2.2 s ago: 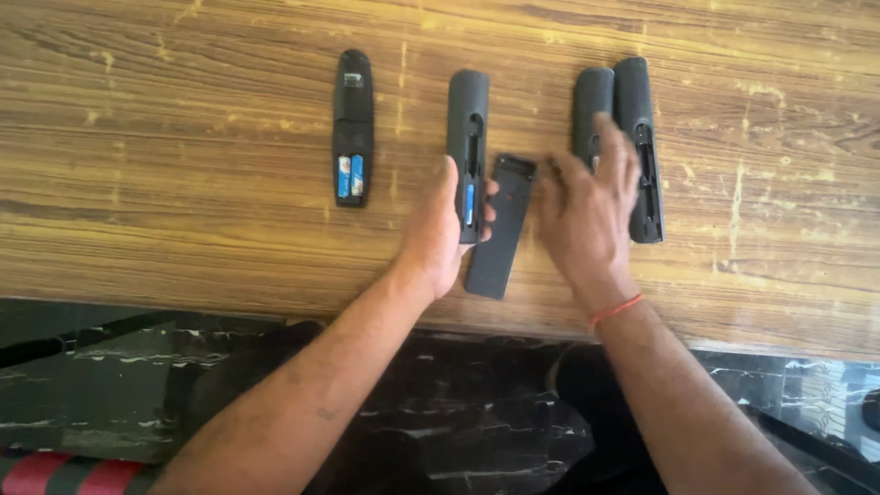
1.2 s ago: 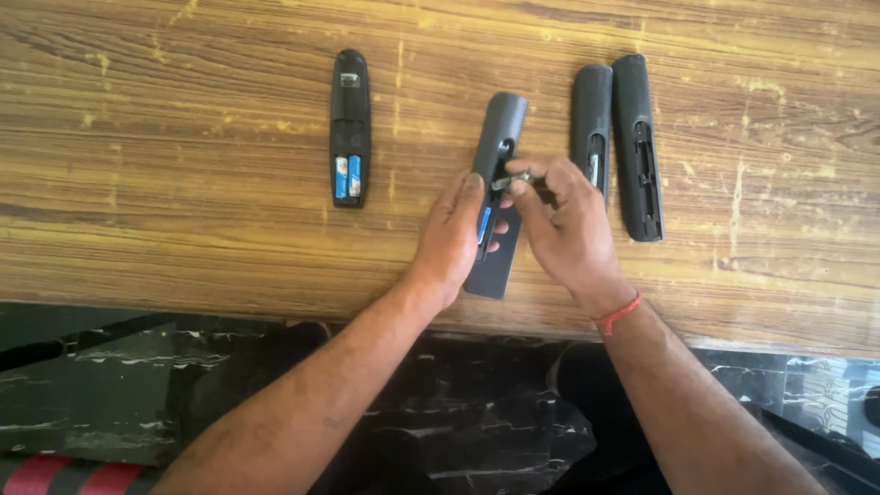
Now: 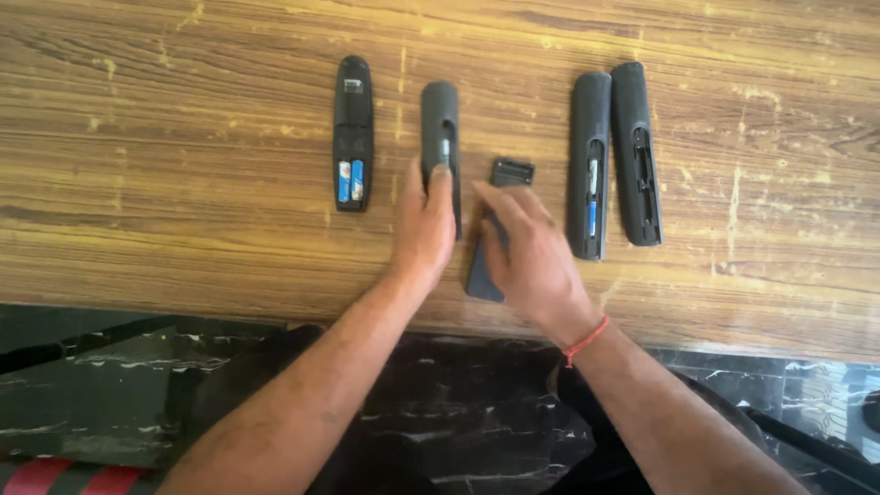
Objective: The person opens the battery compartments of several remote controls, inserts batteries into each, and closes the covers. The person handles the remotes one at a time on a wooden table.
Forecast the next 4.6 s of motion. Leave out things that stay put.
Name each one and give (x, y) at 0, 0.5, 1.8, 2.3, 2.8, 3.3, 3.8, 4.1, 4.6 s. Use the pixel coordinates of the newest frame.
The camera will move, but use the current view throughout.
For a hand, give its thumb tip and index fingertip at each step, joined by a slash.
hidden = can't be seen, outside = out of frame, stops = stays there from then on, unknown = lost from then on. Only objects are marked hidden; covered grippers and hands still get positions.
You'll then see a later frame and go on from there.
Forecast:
short rounded black remote: (440, 158) (414, 153) (409, 161) stops
flat rectangular black remote: (495, 228) (495, 228) (462, 174) stops
long rounded black remote: (588, 166) (588, 166) (540, 155) (466, 128) (488, 131) (518, 138) (503, 135) (477, 130) (489, 131)
silver battery: (444, 153) (418, 153) (408, 157) stops
silver battery: (593, 176) (593, 176) hidden (483, 158) (499, 168) (520, 173) (509, 169) (491, 157) (498, 151)
blue battery: (591, 219) (591, 219) hidden (492, 199) (501, 213) (507, 219) (507, 213) (501, 198) (521, 200)
left hand: (442, 177)/(445, 168) (425, 187)/(391, 140) (512, 206)/(495, 155) (472, 174)/(493, 152) (484, 183)/(510, 164) (497, 198)/(522, 173) (496, 190)/(525, 172) (482, 187)/(487, 150) (480, 188)/(486, 151)
right hand: (490, 225)/(482, 183) (603, 176)/(611, 150) (530, 186)/(567, 138) (502, 204)/(532, 140) (508, 198)/(495, 186) (519, 204)/(501, 196) (527, 216)/(506, 177) (508, 206)/(514, 168) (529, 185)/(532, 179)

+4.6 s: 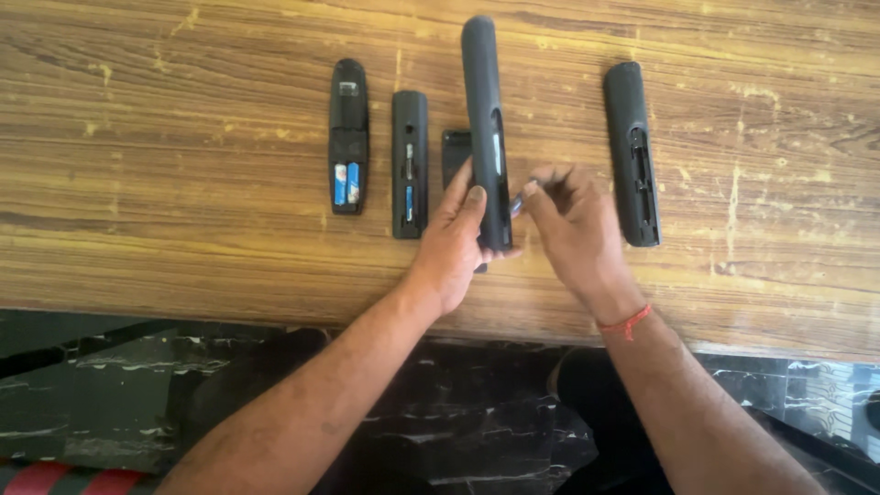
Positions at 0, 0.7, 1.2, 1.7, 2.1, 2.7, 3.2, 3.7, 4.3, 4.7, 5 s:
long rounded black remote: (487, 133) (512, 148) (512, 148) (544, 151) (555, 151) (518, 158) (512, 174) (504, 160) (532, 143) stops
long rounded black remote: (631, 154) (631, 154) (631, 154) (631, 154) (631, 154) (631, 154) (631, 154) (631, 154) (622, 135) (499, 131) (498, 121)
silver battery: (496, 154) (515, 173) (514, 173) (537, 191) (543, 196) (537, 191) (536, 185) (665, 166) (612, 170) (577, 172) (543, 174)
blue battery: (520, 202) (561, 186) (561, 186) (561, 186) (561, 186) (561, 186) (561, 186) (561, 186) (561, 186) hidden hidden
left hand: (479, 191)/(484, 154) (487, 203)/(502, 171) (488, 202)/(504, 172) (505, 210)/(522, 182) (512, 217)/(529, 181) (504, 215)/(513, 183) (523, 231)/(508, 180) (518, 246)/(500, 184) (503, 216)/(500, 189) (492, 186)/(497, 154) (486, 183)/(494, 146)
right hand: (528, 188)/(530, 182) (589, 184)/(588, 172) (591, 175)/(592, 161) (551, 177)/(527, 168) (559, 175)/(532, 163) (565, 186)/(555, 149) (545, 190)/(550, 175) (676, 151)/(672, 140) (606, 168)/(605, 159) (501, 213)/(524, 157) (536, 177)/(538, 160)

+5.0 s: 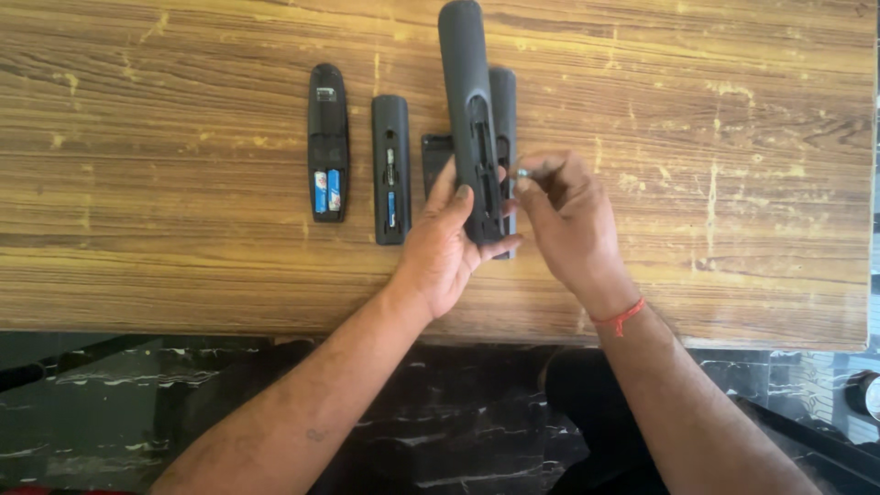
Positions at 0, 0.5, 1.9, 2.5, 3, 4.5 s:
flat rectangular black remote: (436, 168) (436, 168) (436, 168) (436, 168) (436, 168) (453, 182)
long rounded black remote: (473, 124) (477, 125) (488, 124) (514, 146) (486, 133) (638, 170)
silver battery: (523, 175) (497, 191) (488, 199) (508, 222) hidden (642, 221)
blue battery: hidden hidden (540, 168) (527, 170) (488, 150) (644, 180)
left hand: (467, 184)/(474, 148) (470, 190)/(478, 147) (472, 195)/(477, 155) (499, 213)/(507, 174) (474, 198)/(481, 158) (469, 259)/(470, 207)
right hand: (516, 177)/(517, 161) (503, 193)/(506, 178) (547, 184)/(554, 146) (529, 176)/(540, 153) (498, 202)/(495, 173) (496, 209)/(520, 149)

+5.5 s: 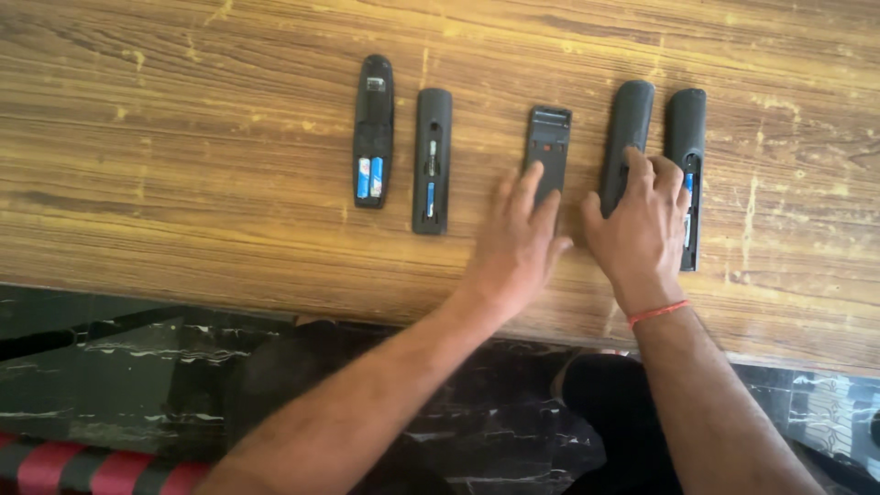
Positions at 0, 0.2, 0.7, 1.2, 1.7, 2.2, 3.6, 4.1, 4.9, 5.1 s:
short rounded black remote: (432, 161) (432, 161) (463, 160) (497, 166) (516, 158) (518, 160) (475, 166) (484, 171) (528, 183) (536, 180)
flat rectangular black remote: (546, 162) (542, 177) (554, 173) (563, 169) stops
long rounded black remote: (624, 158) (636, 175) stops
silver battery: (432, 157) (440, 159) (459, 163) (499, 163) (519, 162) (523, 166) (482, 164) (488, 166) (508, 180) (514, 184)
blue battery: (430, 199) (442, 200) (472, 201) (506, 203) (524, 222) (515, 222) (527, 196) stops
left hand: (567, 241)/(550, 191) (472, 191)/(479, 154) (476, 208)/(427, 138) (493, 176)/(500, 160) (507, 186)/(524, 159) (508, 190)/(524, 163) (482, 190)/(475, 163) (484, 189)/(486, 166) (512, 198)/(521, 179) (518, 209)/(520, 189)
right hand: (593, 200)/(633, 150) (549, 205)/(574, 154) (519, 223)/(541, 172) (511, 208)/(523, 163) (529, 200)/(513, 181) (528, 199)/(506, 186) (526, 190)/(541, 182) (551, 183)/(553, 172) (545, 180)/(524, 173) (550, 180)/(528, 173)

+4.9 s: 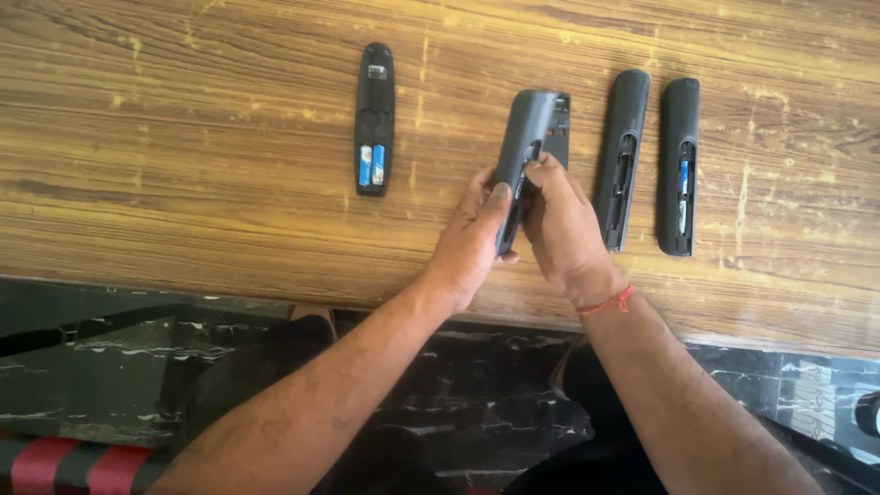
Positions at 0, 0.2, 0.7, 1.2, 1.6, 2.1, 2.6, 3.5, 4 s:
short rounded black remote: (518, 170) (527, 168) (510, 149) (511, 154) (508, 154) (464, 152) (444, 141) (435, 143) (435, 143)
silver battery: (500, 168) (505, 171) (520, 181) (517, 181) (517, 171) (542, 167) (507, 204) (491, 228) hidden
left hand: (503, 185)/(512, 168) (509, 198)/(511, 178) (497, 188)/(493, 170) (508, 194)/(497, 171) (509, 201)/(498, 173) (468, 177)/(448, 150) (440, 183)/(407, 149) (462, 221)/(466, 194) (529, 217)/(512, 166)
right hand: (536, 167)/(515, 161) (540, 168)/(519, 161) (542, 173)/(533, 153) (516, 173)/(525, 170) (513, 179)/(522, 159) (555, 157)/(564, 151) (499, 216)/(509, 192) (493, 206)/(498, 188) (571, 175)/(574, 164)

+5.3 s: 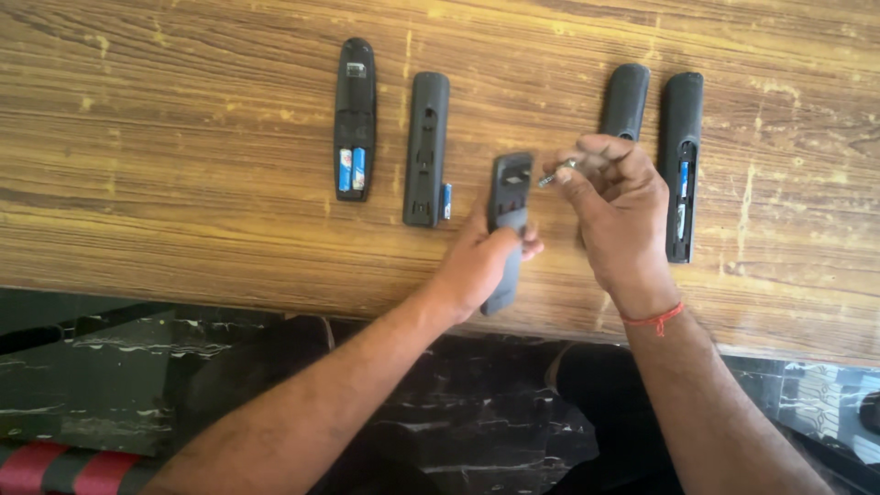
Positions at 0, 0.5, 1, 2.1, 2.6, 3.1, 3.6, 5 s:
flat rectangular black remote: (505, 234) (507, 253) (511, 258) (503, 255) (405, 184) (449, 215) (507, 251) (504, 256)
silver battery: (557, 173) (543, 179) (516, 197) (505, 189) (382, 112) (444, 143) (502, 191) (503, 193)
blue battery: (445, 201) (445, 201) (445, 201) (445, 201) (445, 201) (498, 188) (531, 174) (505, 184)
left hand: (528, 233)/(531, 189) (512, 214)/(526, 213) (499, 199)/(530, 206) (486, 182)/(537, 212) (345, 112)/(411, 121) (417, 140)/(468, 156) (479, 190)/(519, 190) (477, 183)/(520, 198)
right hand: (562, 175)/(579, 146) (551, 182)/(555, 154) (520, 205)/(522, 159) (550, 190)/(536, 171) (459, 231)/(480, 156) (488, 204)/(496, 168) (537, 182)/(536, 162) (545, 178)/(540, 165)

